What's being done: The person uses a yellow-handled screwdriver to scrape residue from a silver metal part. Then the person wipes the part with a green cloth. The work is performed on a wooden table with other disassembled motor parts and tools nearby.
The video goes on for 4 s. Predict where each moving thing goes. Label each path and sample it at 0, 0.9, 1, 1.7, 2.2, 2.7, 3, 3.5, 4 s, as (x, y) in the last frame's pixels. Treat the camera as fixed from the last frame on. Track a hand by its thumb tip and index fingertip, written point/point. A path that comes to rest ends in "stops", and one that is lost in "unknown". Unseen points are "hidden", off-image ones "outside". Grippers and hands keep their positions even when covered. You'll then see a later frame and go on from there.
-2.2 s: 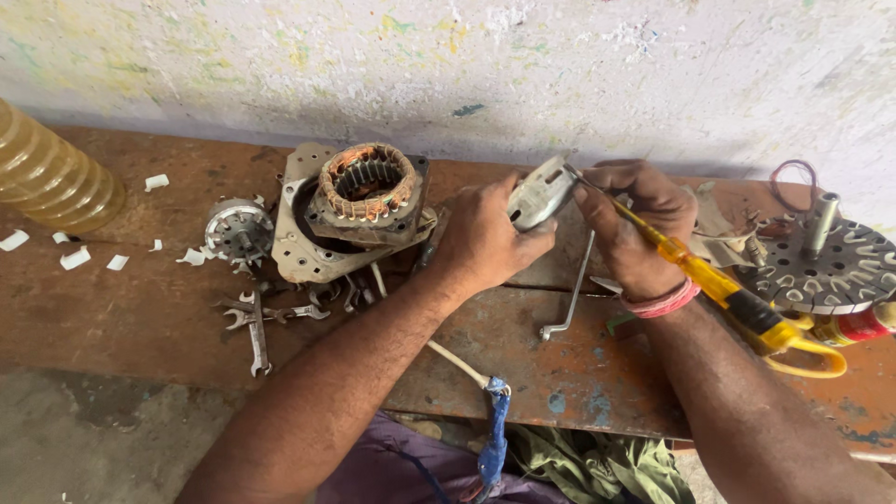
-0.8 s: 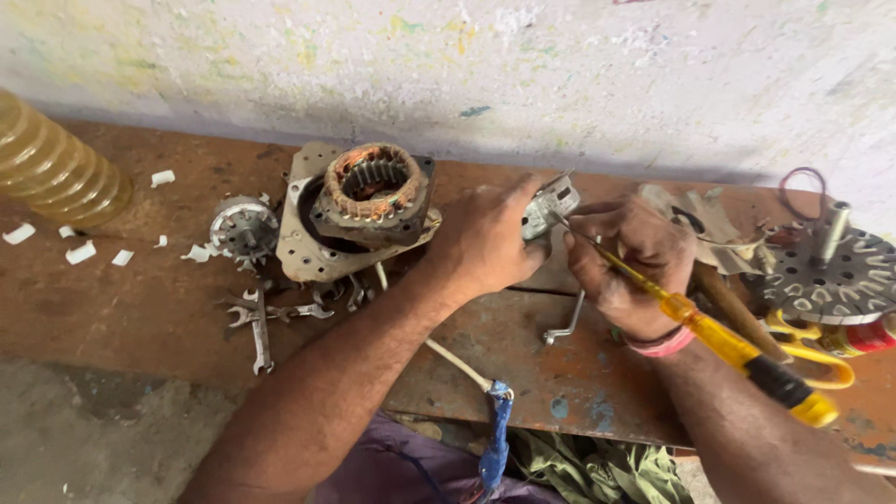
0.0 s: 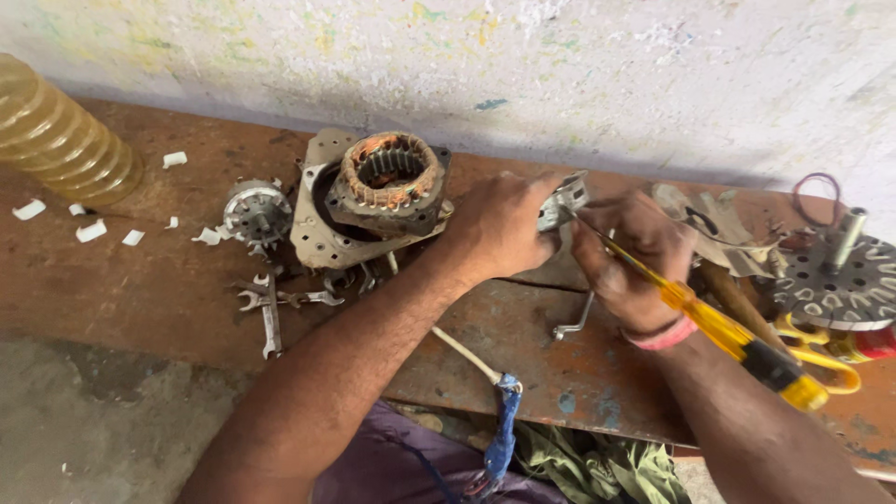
yellow-handled screwdriver: (686, 301) (752, 291) (780, 297) (732, 275) (725, 238) (665, 316) (641, 329) (617, 307) (625, 338)
silver motor end cover: (560, 203) (551, 197) (531, 204) (518, 242) (518, 242) (533, 232) stops
left hand: (546, 240)/(561, 182) (548, 232)/(559, 173) (547, 226)/(545, 163) (542, 231)/(541, 198) (593, 243)/(593, 217) (558, 291)/(556, 183) (552, 291)/(561, 189) (554, 288)/(559, 194) (558, 286)/(557, 190)
right hand: (580, 226)/(585, 225) (614, 232)/(616, 237) (654, 214)/(661, 226) (621, 221)/(627, 222) (600, 219)/(613, 227) (622, 267)/(625, 264) (609, 295)/(615, 282) (598, 288)/(607, 281) (593, 288)/(595, 286)

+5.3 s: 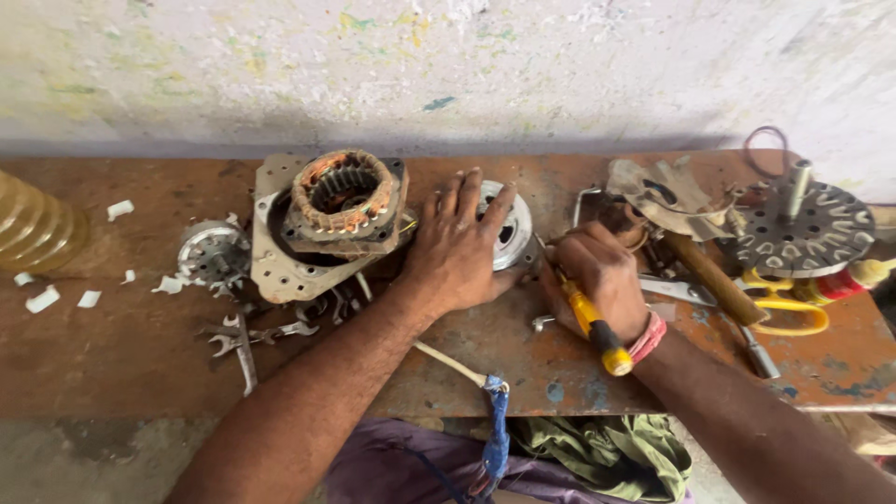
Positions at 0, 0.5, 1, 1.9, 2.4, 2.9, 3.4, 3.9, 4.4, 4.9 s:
yellow-handled screwdriver: (577, 297) (586, 319) (580, 306) (581, 298) (587, 293) (585, 301) (579, 268) (581, 297) (564, 266) (579, 295)
left hand: (520, 275)/(507, 183) (520, 280)/(503, 182) (519, 279)/(485, 153) (517, 274)/(493, 161) (514, 272)/(508, 159) (507, 270)/(510, 170) stops
right hand: (552, 277)/(559, 273) (550, 272)/(551, 269) (554, 274)/(559, 269) (551, 271)/(560, 267) (556, 269)/(560, 263) (550, 265)/(553, 255) (550, 251)/(557, 240) (543, 253)/(548, 247) (548, 254)/(554, 244) (542, 253)/(545, 246)

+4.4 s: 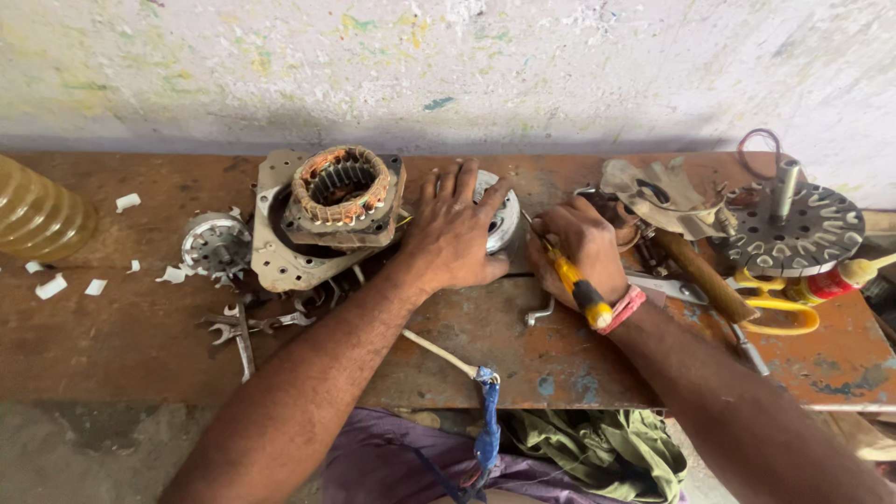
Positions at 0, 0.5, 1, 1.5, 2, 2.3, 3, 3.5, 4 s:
yellow-handled screwdriver: (559, 263) (572, 291) (581, 274) (577, 278) (565, 255) (564, 252) (574, 259) (598, 265) (644, 279)
silver motor end cover: (476, 217) (481, 219) (483, 220) (478, 217) (476, 218) (474, 220) (476, 218) (482, 214) (501, 204)
left hand: (501, 270)/(507, 176) (503, 268)/(509, 173) (503, 272)/(509, 176) (498, 271)/(506, 175) (503, 271)/(505, 177) (501, 270)/(506, 178) (502, 270)/(504, 176) (540, 245)/(479, 158) (484, 218)/(547, 182)
right hand: (543, 251)/(548, 242) (537, 250)/(540, 243) (551, 255)/(555, 247) (537, 245)/(543, 235) (537, 235)/(542, 228) (540, 237)/(546, 228) (536, 236)/(544, 231) (567, 217)/(574, 215) (606, 216)/(614, 216)

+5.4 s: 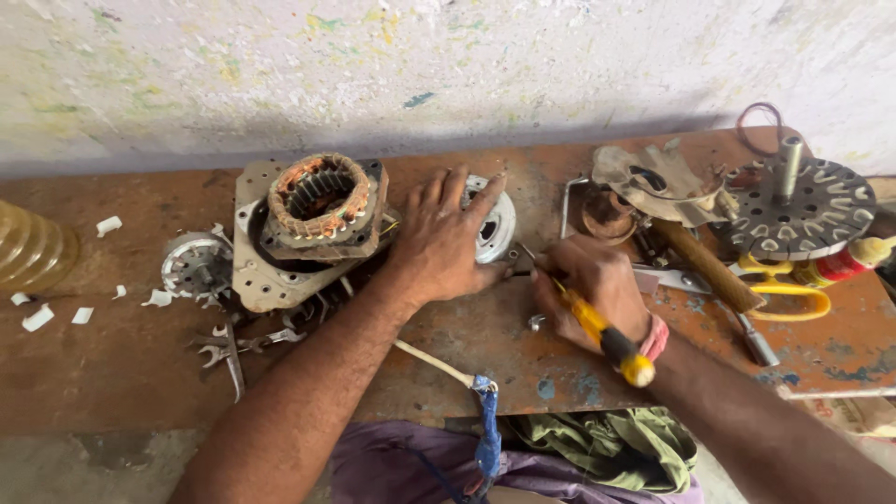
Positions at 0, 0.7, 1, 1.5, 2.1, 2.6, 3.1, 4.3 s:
yellow-handled screwdriver: (578, 305) (569, 314) (570, 315) (582, 331) (582, 325) (579, 320) (582, 308) (573, 319)
left hand: (499, 280)/(495, 177) (502, 279)/(494, 175) (503, 281)/(495, 174) (503, 278)/(496, 174) (503, 281)/(496, 176) (504, 285)/(494, 179) (500, 283)/(494, 179) (514, 272)/(477, 168)
right hand: (541, 270)/(545, 262) (539, 282)/(547, 277) (546, 282)/(551, 278) (542, 288)/(542, 279) (541, 285)/(544, 278) (544, 284)/(547, 277) (551, 285)/(561, 278) (536, 279)/(538, 269)

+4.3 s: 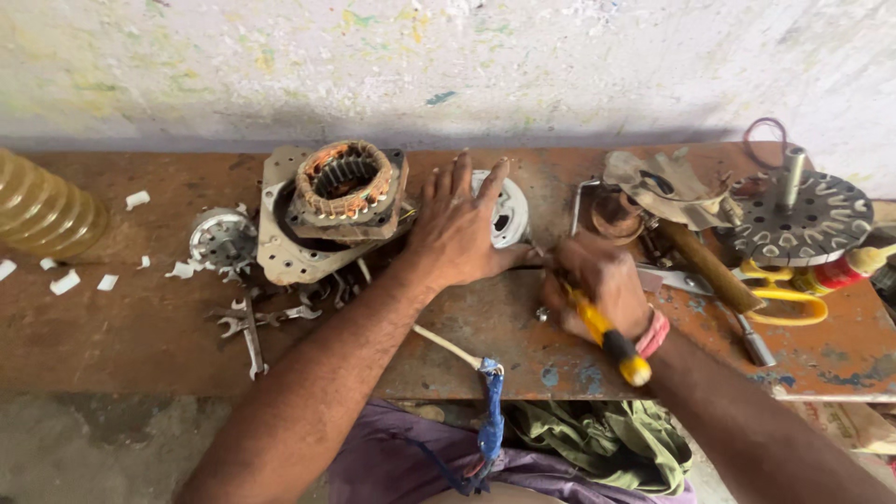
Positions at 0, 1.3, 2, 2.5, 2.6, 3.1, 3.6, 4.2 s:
yellow-handled screwdriver: (582, 307) (570, 275) (583, 283) (581, 285) (578, 261) (583, 285) (574, 261) (642, 268)
silver motor end cover: (486, 216) (483, 211) (485, 214) (488, 215) (485, 214) (489, 216) (487, 217) (485, 152)
left hand: (526, 261)/(496, 158) (504, 263)/(511, 163) (504, 264)/(511, 170) (507, 271)/(517, 174) (509, 272)/(516, 177) (507, 271)/(518, 177) (513, 270)/(516, 169) (495, 190)/(538, 163)
right hand: (548, 266)/(551, 256) (543, 242)/(549, 244) (548, 247)/(549, 236) (555, 253)/(558, 247) (553, 247)/(562, 235) (548, 253)/(553, 246) (555, 242)/(561, 232) (605, 209)/(610, 207)

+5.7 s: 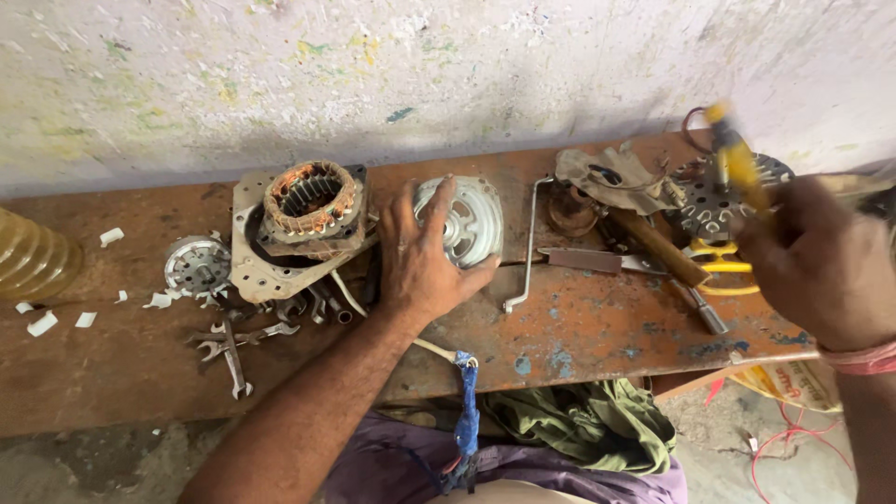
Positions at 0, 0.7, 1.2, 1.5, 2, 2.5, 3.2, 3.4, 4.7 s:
yellow-handled screwdriver: (756, 203) (715, 251) (701, 258) stops
silver motor end cover: (459, 224) (455, 225) (454, 220) (453, 219) (454, 221) (458, 222) (451, 224) (444, 226) (383, 307)
long offset ring spanner: (531, 244) (531, 244) (531, 244) (531, 244) (531, 244) (531, 254) (664, 218) (630, 244) (630, 244)
green cloth: (578, 421) (578, 421) (578, 421) (578, 421) (578, 421) (578, 421) (578, 421) (578, 421) (520, 325)
flat metal knife: (602, 262) (602, 262) (581, 260) (579, 260) (580, 275) (604, 275) stops
left hand: (490, 268)/(447, 182) (489, 267)/(438, 184) (490, 261)/(425, 178) (488, 260)/(419, 178) (489, 262)/(422, 179) (488, 263)/(427, 179) (486, 265)/(420, 184) (475, 266)/(410, 177) (374, 354)/(375, 243)
right hand: (750, 220)/(777, 222) (731, 259)/(734, 257) (586, 271)/(573, 247) (583, 270)/(573, 250) (590, 261)/(573, 258) (529, 264)/(535, 253) (693, 230)/(700, 227) (562, 435)/(565, 410) (452, 226)/(421, 208)

